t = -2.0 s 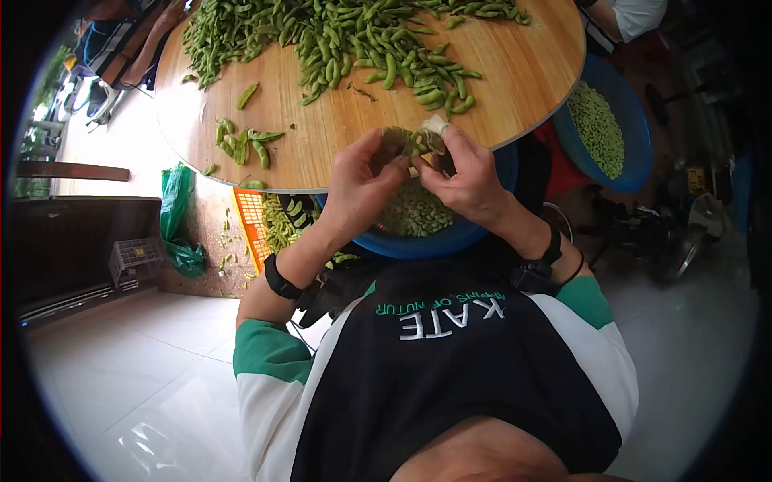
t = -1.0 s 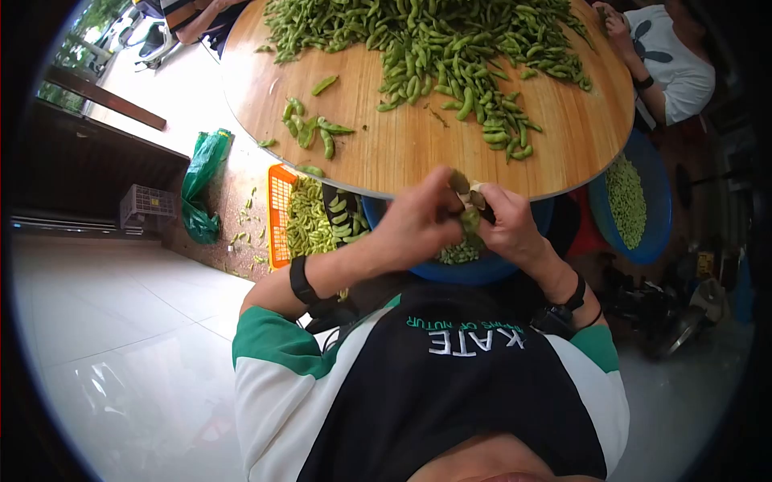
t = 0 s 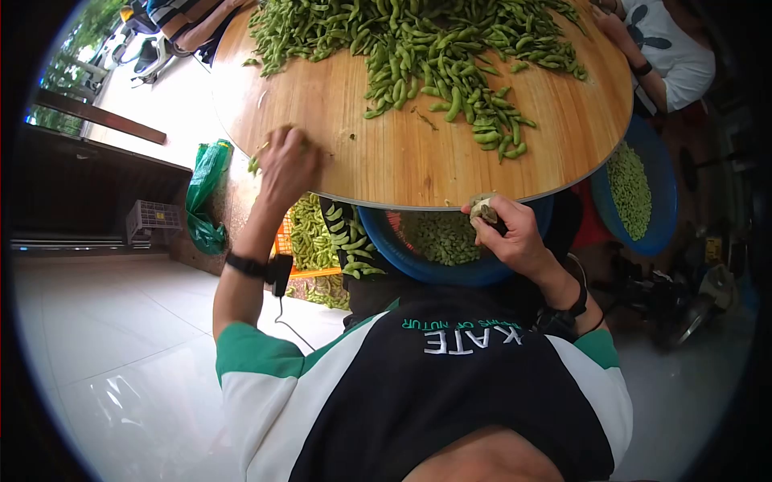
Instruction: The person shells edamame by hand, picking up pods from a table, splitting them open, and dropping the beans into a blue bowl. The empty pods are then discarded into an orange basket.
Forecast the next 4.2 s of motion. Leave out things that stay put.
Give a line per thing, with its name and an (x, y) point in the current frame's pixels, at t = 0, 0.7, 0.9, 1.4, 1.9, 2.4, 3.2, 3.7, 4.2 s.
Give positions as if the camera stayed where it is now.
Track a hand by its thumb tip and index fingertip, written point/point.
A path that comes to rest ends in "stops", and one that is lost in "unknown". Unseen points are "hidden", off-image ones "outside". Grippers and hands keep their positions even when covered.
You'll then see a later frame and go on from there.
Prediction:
small knife with a cream handle: hidden (512, 254) (501, 252) (493, 249) (489, 251) (494, 252) (501, 259) (491, 262) (509, 255)
green edamame pod: hidden hidden (395, 98) (463, 157) (461, 163) (466, 161) (467, 178) (470, 174) (474, 197)
left hand: (319, 149)/(310, 139) (399, 101)/(391, 92) (392, 119)/(382, 113) (453, 169)/(452, 167) (452, 173)/(450, 168) (451, 165)/(457, 168) (450, 176)/(454, 180) (458, 191)/(459, 194) (460, 207)/(452, 204)
right hand: (477, 222)/(476, 215) (501, 207)/(485, 196) (491, 196)/(475, 172) (481, 181)/(458, 168) (477, 185)/(453, 164) (482, 183)/(463, 156) (484, 195)/(457, 184) (483, 196)/(461, 180) (490, 197)/(489, 198)

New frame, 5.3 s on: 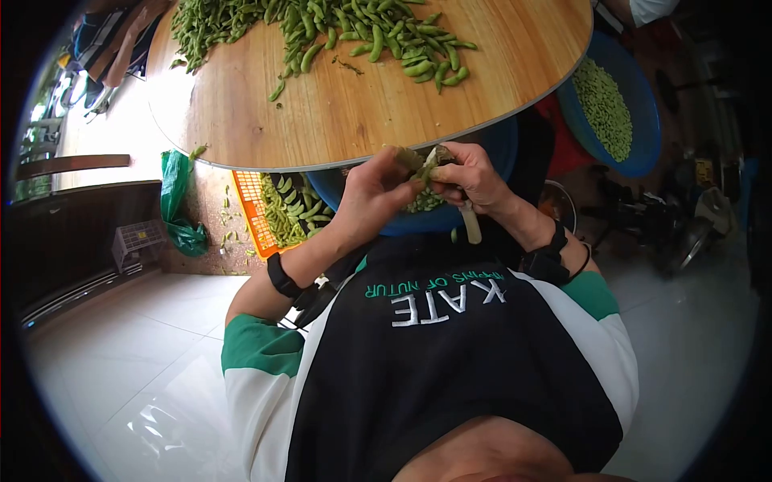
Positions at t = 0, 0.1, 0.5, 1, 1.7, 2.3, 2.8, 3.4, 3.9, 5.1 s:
small knife with a cream handle: (469, 219) (460, 229) (436, 221) (450, 208) (439, 192) hidden hidden hidden (433, 197) (447, 189)
green edamame pod: (422, 174) (419, 164) (400, 135) (385, 127) (382, 133) (403, 150) hidden hidden hidden hidden
small green edamame pod: (277, 90) (277, 90) (277, 90) (277, 90) (277, 90) (277, 90) (277, 90) (269, 94) (314, 116) hidden
left hand: (418, 183)/(416, 170) (417, 173)/(415, 158) (384, 132)/(396, 113) (378, 131)/(375, 121) (370, 134)/(373, 128) (389, 151)/(390, 149) (290, 209)/(287, 207) (269, 98)/(267, 93) (318, 125)/(316, 110) (288, 67)/(295, 56)
right hand: (435, 172)/(434, 174) (435, 162)/(432, 167) (412, 156)/(410, 156) (404, 151)/(384, 129) (398, 153)/(379, 121) (411, 165)/(403, 139) (426, 204)/(416, 184) (404, 180)/(391, 157) (398, 146)/(380, 128) (411, 131)/(396, 113)

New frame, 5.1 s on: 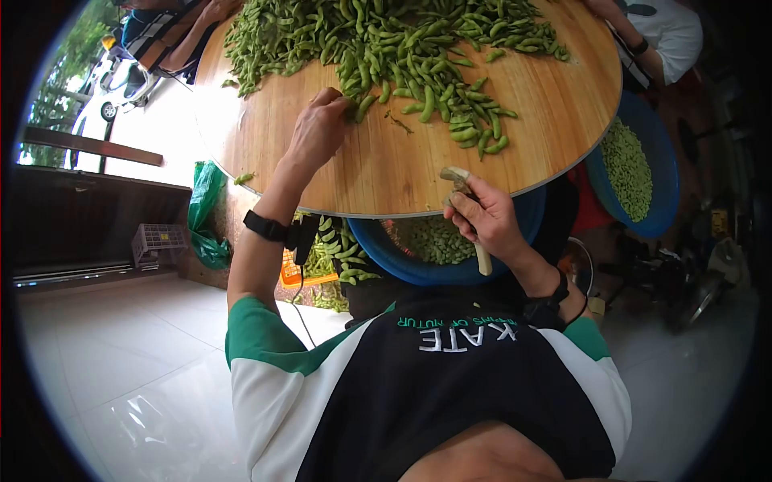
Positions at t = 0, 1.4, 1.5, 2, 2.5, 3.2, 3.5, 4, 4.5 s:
small knife with a cream handle: (481, 253) (465, 246) (467, 245) hidden hidden (460, 256) (472, 251) (477, 255) (484, 254)
green edamame pod: (346, 104) (419, 165) (430, 180) (439, 208) hidden hidden hidden hidden hidden
short green edamame pod: hidden (373, 140) (373, 140) (373, 140) (370, 137) (426, 173) (432, 184) (414, 173) (419, 188)
left hand: (343, 115)/(352, 105) (414, 173)/(406, 163) (413, 173)/(407, 161) (430, 212)/(432, 199) (365, 134)/(358, 130) (408, 167)/(412, 169) (424, 188)/(427, 186) (419, 183)/(419, 176) (418, 191)/(425, 191)
right hand: (455, 198)/(442, 178) (436, 192)/(421, 172) (437, 201)/(424, 174) (457, 216)/(453, 200) (450, 240)/(446, 217) (439, 189)/(433, 184) (441, 197)/(439, 192) (444, 193)/(438, 185) (446, 199)/(438, 181)

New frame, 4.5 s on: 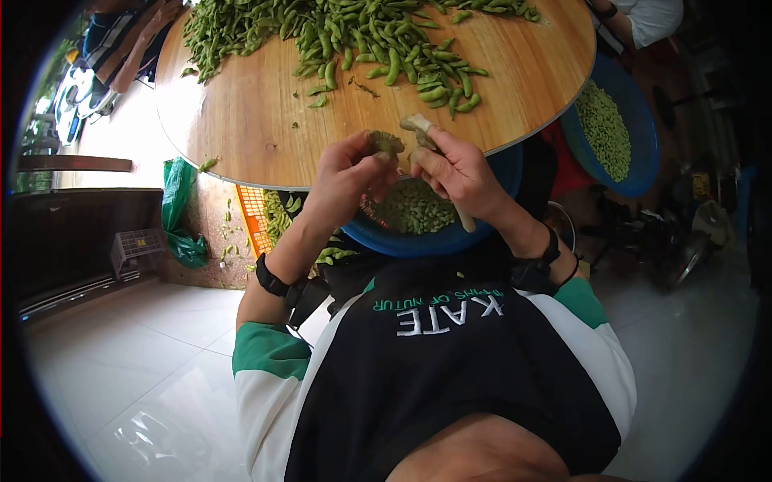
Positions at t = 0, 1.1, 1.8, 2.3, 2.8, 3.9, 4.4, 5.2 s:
small knife with a cream handle: (464, 214) (460, 216) hidden hidden (477, 225) (460, 233) (458, 237) hidden
short green edamame pod: (388, 149) (399, 162) hidden hidden hidden hidden hidden hidden
plump curved edamame pod: (330, 75) (330, 75) (330, 75) (330, 75) (333, 68) (416, 137) (422, 126) (431, 158)
left hand: (388, 153)/(396, 153) (386, 159)/(391, 155) (391, 168)/(397, 157) (264, 122)/(254, 128) (325, 73)/(336, 66) (398, 138)/(395, 139) (406, 143)/(399, 144) (424, 175)/(411, 180)
right hand: (419, 158)/(409, 141) (418, 180)/(393, 158) (436, 196)/(431, 178) (444, 209)/(434, 189) (446, 181)/(425, 160) (435, 159)/(409, 139) (441, 149)/(415, 125) (438, 170)/(437, 149)

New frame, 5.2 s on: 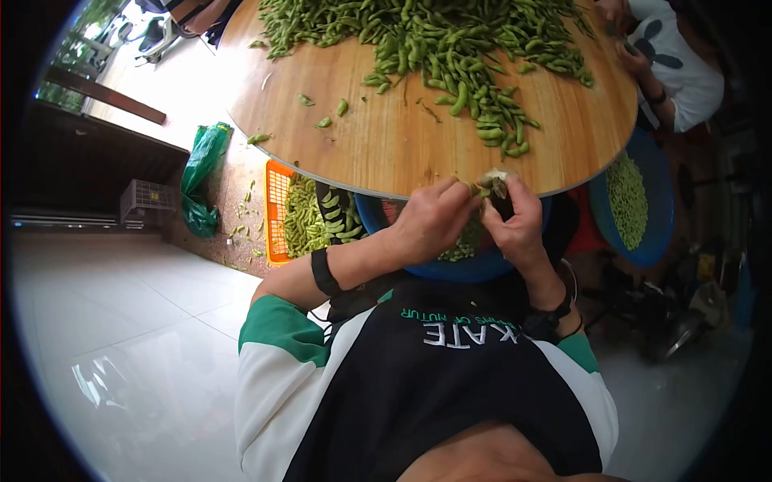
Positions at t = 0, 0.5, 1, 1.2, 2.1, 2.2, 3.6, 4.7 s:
small knife with a cream handle: hidden hidden (514, 260) (515, 263) (499, 260) (497, 262) (484, 278) (490, 247)
plump curved edamame pod: (481, 190) (471, 211) (490, 207) (484, 211) (466, 201) (425, 236) hidden hidden
green edamame pod: hidden hidden hidden hidden hidden hidden (388, 81) (463, 167)
left hand: (474, 203)/(462, 205) (463, 211)/(465, 201) (475, 206)/(474, 203) (471, 204)/(473, 204) (444, 217)/(452, 210) (403, 227)/(412, 220) (386, 85)/(386, 81) (453, 167)/(456, 165)
right hand: (484, 202)/(489, 183) (479, 223)/(483, 207) (506, 209)/(505, 204) (500, 212)/(495, 207) (473, 213)/(471, 208) (481, 215)/(480, 209) (474, 219)/(462, 216) (476, 189)/(463, 168)

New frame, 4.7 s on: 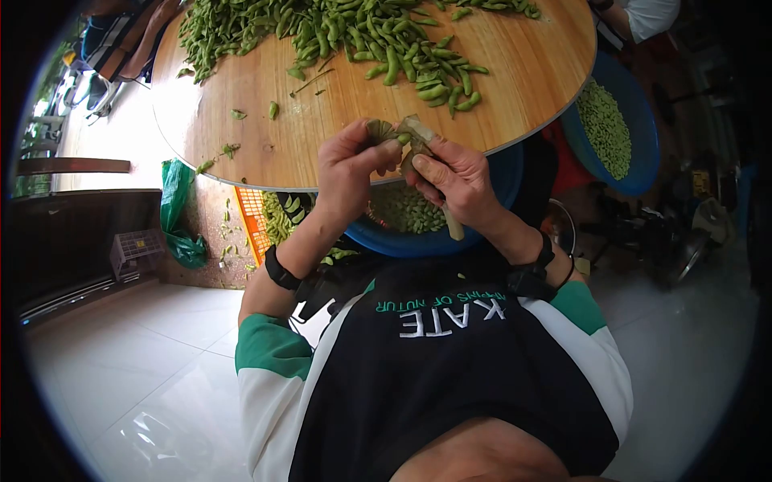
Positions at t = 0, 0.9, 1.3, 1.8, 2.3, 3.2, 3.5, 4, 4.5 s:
green edamame pod: hidden hidden hidden (303, 68) (400, 130) (425, 153) (331, 165) hidden hidden
green edamame pod: hidden hidden hidden hidden hidden hidden hidden (310, 66) (404, 123)
left hand: (391, 142)/(395, 139) (264, 135)/(275, 123) (288, 75)/(296, 62) (300, 73)/(302, 63) (388, 139)/(392, 138) (412, 154)/(417, 154) (322, 168)/(330, 158) (305, 67)/(313, 60) (393, 133)/(395, 129)
right hand: (421, 160)/(401, 140) (425, 201)/(422, 173) (429, 187)/(428, 163) (420, 193)/(418, 172) (417, 148)/(393, 132) (428, 179)/(425, 148) (447, 187)/(439, 160) (432, 192)/(428, 166) (427, 144)/(406, 144)

